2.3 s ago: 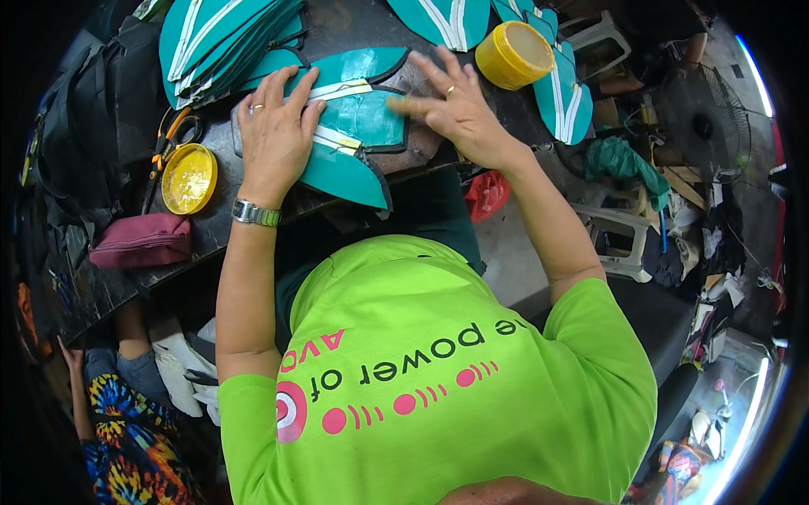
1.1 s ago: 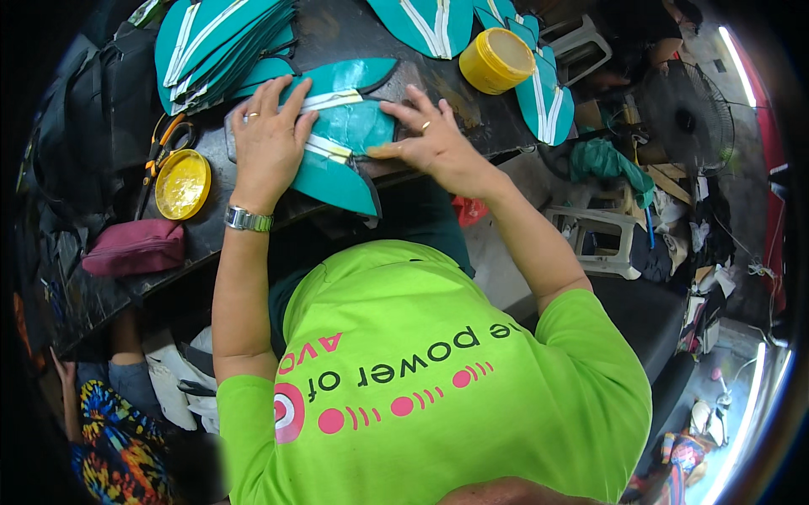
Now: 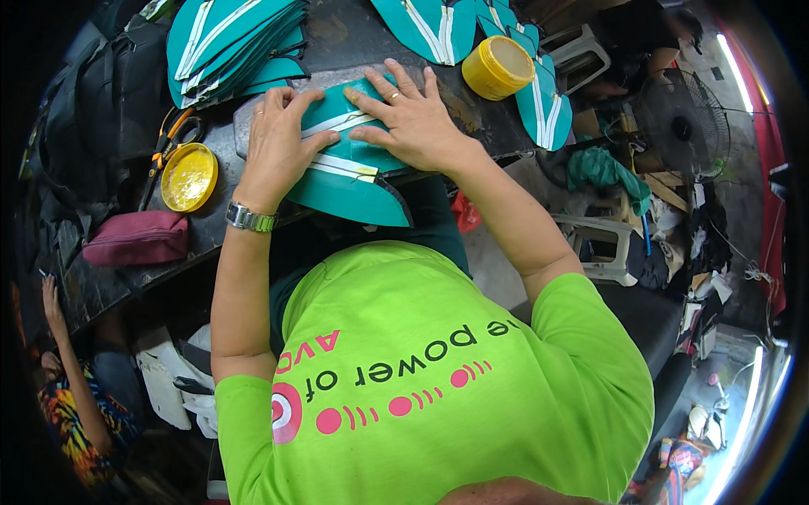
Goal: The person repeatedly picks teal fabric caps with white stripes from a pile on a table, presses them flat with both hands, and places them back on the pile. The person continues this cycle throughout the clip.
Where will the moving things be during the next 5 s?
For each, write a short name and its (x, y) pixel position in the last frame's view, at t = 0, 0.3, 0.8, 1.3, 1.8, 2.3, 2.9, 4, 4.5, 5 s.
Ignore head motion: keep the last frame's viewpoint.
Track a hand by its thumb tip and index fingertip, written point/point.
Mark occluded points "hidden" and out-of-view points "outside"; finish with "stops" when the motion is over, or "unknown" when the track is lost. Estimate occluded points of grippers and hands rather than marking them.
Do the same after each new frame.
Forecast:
teal fabric piece with white stripes: (339, 149) (330, 116) (323, 103) (326, 104) (330, 104) (334, 101) (312, 124) outside stops
left hand: (329, 136)/(319, 93) (312, 111)/(297, 78) (306, 100)/(296, 83) (305, 100)/(296, 83) (305, 100)/(296, 84) (302, 98)/(291, 78) (274, 138)/(244, 102) outside (240, 65)/(221, 29) (204, 41)/(208, 20)
right hand: (354, 139)/(352, 92) (513, 54)/(508, 45) (512, 80)/(524, 81) (356, 158)/(335, 116) (390, 160)/(369, 123) (402, 170)/(388, 131) (341, 213)/(362, 130) (416, 126)/(438, 79) (410, 125)/(435, 76) (504, 50)/(516, 52)

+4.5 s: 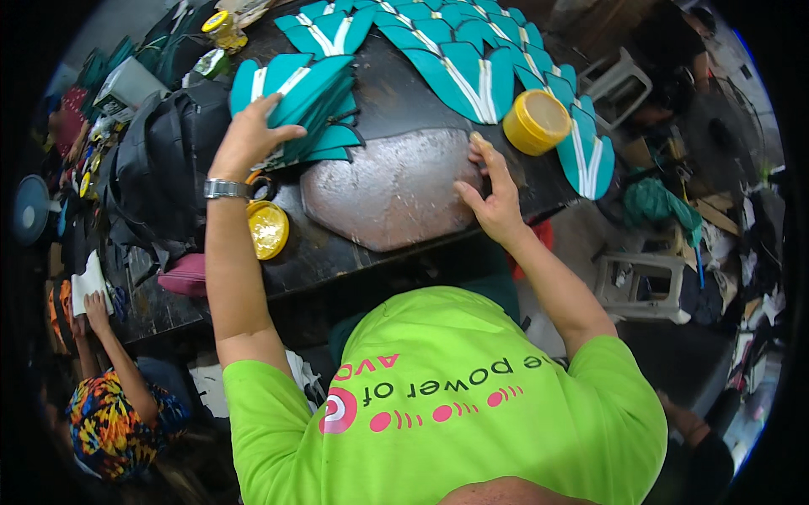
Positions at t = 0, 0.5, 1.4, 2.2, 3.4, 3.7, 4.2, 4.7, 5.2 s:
teal fabric piece with white stripes: (276, 88) (271, 78) (389, 187) (391, 203) (392, 192) stops
left hand: (301, 130)/(278, 94) (264, 108)/(265, 87) (383, 188)/(377, 152) (379, 206)/(378, 170) (381, 192)/(376, 158) stops
right hand: (458, 186)/(476, 139) (539, 101)/(552, 100) (421, 193)/(412, 163) (442, 158)/(429, 137) (434, 201)/(416, 172) (437, 221)/(415, 185) (446, 213)/(433, 176) (439, 222)/(423, 183) (456, 221)/(441, 188)

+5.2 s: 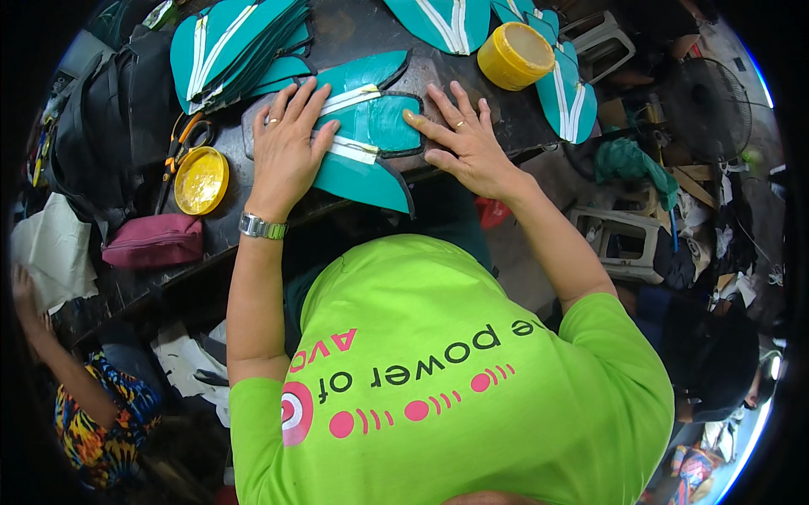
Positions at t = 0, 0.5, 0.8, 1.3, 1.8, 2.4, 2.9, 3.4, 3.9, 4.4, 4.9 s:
teal fabric piece with white stripes: (351, 124) (348, 119) (354, 117) (363, 117) (337, 97) (335, 105) (327, 115) (317, 124) outside outside outside
teal fabric piece with white stripes: (217, 40) (217, 40) (217, 40) (217, 40) (217, 40) (217, 40) (217, 40) (217, 40) (217, 40) (217, 40) (215, 18)
left hand: (333, 125)/(324, 87) (342, 106)/(324, 77) (340, 105)/(319, 73) (338, 117)/(315, 75) (314, 96)/(310, 68) (313, 102)/(307, 74) (304, 134)/(286, 101) (299, 152)/(279, 121) outside outside (257, 46)/(229, 31)
right hand: (421, 158)/(405, 122) (380, 193)/(361, 137) (394, 225)/(368, 172) (530, 46)/(540, 45) (440, 133)/(420, 112) (415, 166)/(389, 129) (391, 193)/(416, 117) (377, 216)/(365, 146) (446, 82)/(463, 43) (431, 89)/(459, 45) (436, 84)/(460, 42)

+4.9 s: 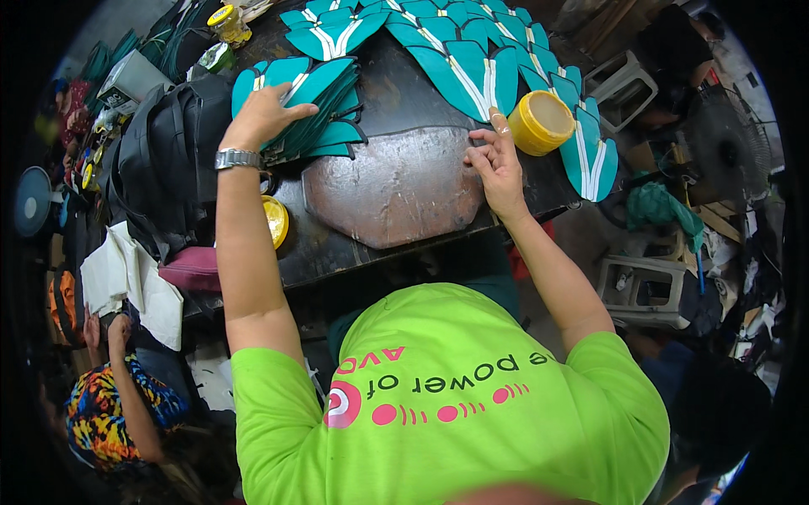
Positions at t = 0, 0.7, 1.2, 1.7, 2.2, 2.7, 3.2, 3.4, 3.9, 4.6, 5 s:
teal fabric piece with white stripes: (278, 83) (397, 211) (403, 203) (399, 202) (402, 203) (407, 201) (395, 197) (396, 194) (402, 176) (402, 176) (400, 166)
left hand: (313, 107)/(286, 87) (359, 220)/(375, 208) (351, 228)/(388, 199) (356, 235)/(387, 193) (352, 237)/(380, 194) (349, 238)/(379, 195) (371, 240)/(380, 197) (376, 255)/(379, 202) (404, 231)/(387, 189) (394, 218)/(383, 183) (391, 210)/(382, 175)
right hand: (471, 152)/(491, 112) (456, 170)/(442, 147) (439, 208)/(455, 153) (409, 265)/(395, 213) (463, 196)/(465, 157) (443, 215)/(461, 158) (552, 122)/(534, 114) (552, 119)/(568, 110) (533, 158)/(548, 151) (444, 267)/(423, 227) (437, 243)/(444, 187)

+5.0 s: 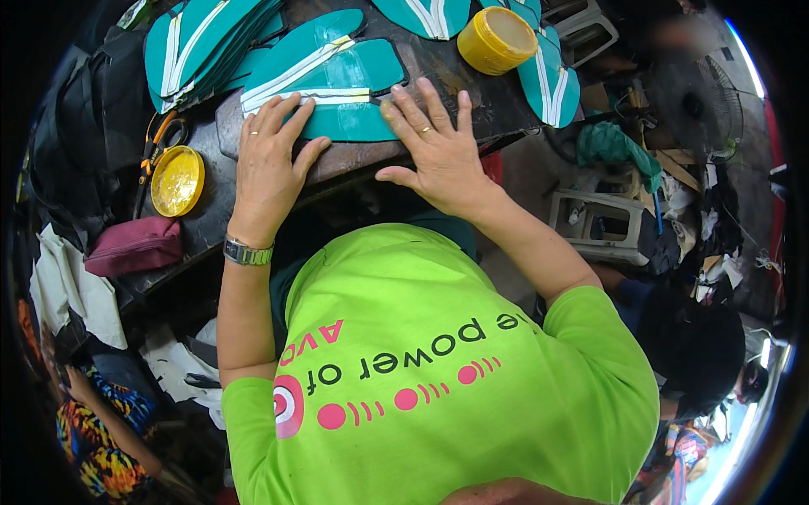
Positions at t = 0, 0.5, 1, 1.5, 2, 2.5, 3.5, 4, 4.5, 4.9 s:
teal fabric piece with white stripes: (329, 76) (327, 78) (320, 101) (320, 101) (320, 100) (321, 104) (324, 55) outside outside outside
left hand: (323, 140)/(310, 101) (318, 146)/(309, 105) (301, 165)/(296, 127) (296, 121)/(278, 88) (296, 119)/(271, 77) (298, 126)/(272, 74) (293, 109)/(284, 80) (351, 141)/(346, 113) (362, 158)/(356, 121) (357, 142)/(353, 117)
right hand: (379, 174)/(384, 109) (403, 166)/(387, 127) (392, 108)/(372, 73) (388, 150)/(355, 117) (398, 121)/(379, 84) (377, 124)/(381, 69) (412, 124)/(492, 43) outside outside outside

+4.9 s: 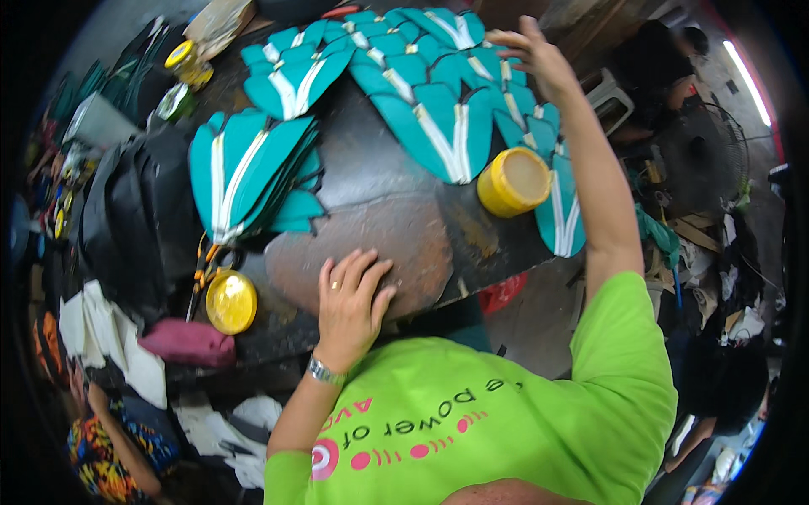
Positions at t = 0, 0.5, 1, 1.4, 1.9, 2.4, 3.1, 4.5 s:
teal fabric piece with white stripes: (240, 162) (241, 147) (233, 163) (368, 283) (371, 269) (373, 268) (373, 266) (372, 273)
left hand: (387, 289)/(384, 267) (250, 179)/(235, 163) (224, 213)/(229, 191) (321, 309)/(334, 296) (349, 281)/(358, 245) (364, 283)/(356, 241) (361, 283)/(354, 240) (358, 273)/(347, 234)
right hand: (522, 28)/(494, 38) (539, 149)/(532, 136) (520, 233)/(546, 232) (464, 246)/(429, 244) (399, 300)/(383, 251) (418, 287)/(409, 244) (430, 280)/(417, 247) (406, 250)/(416, 196)

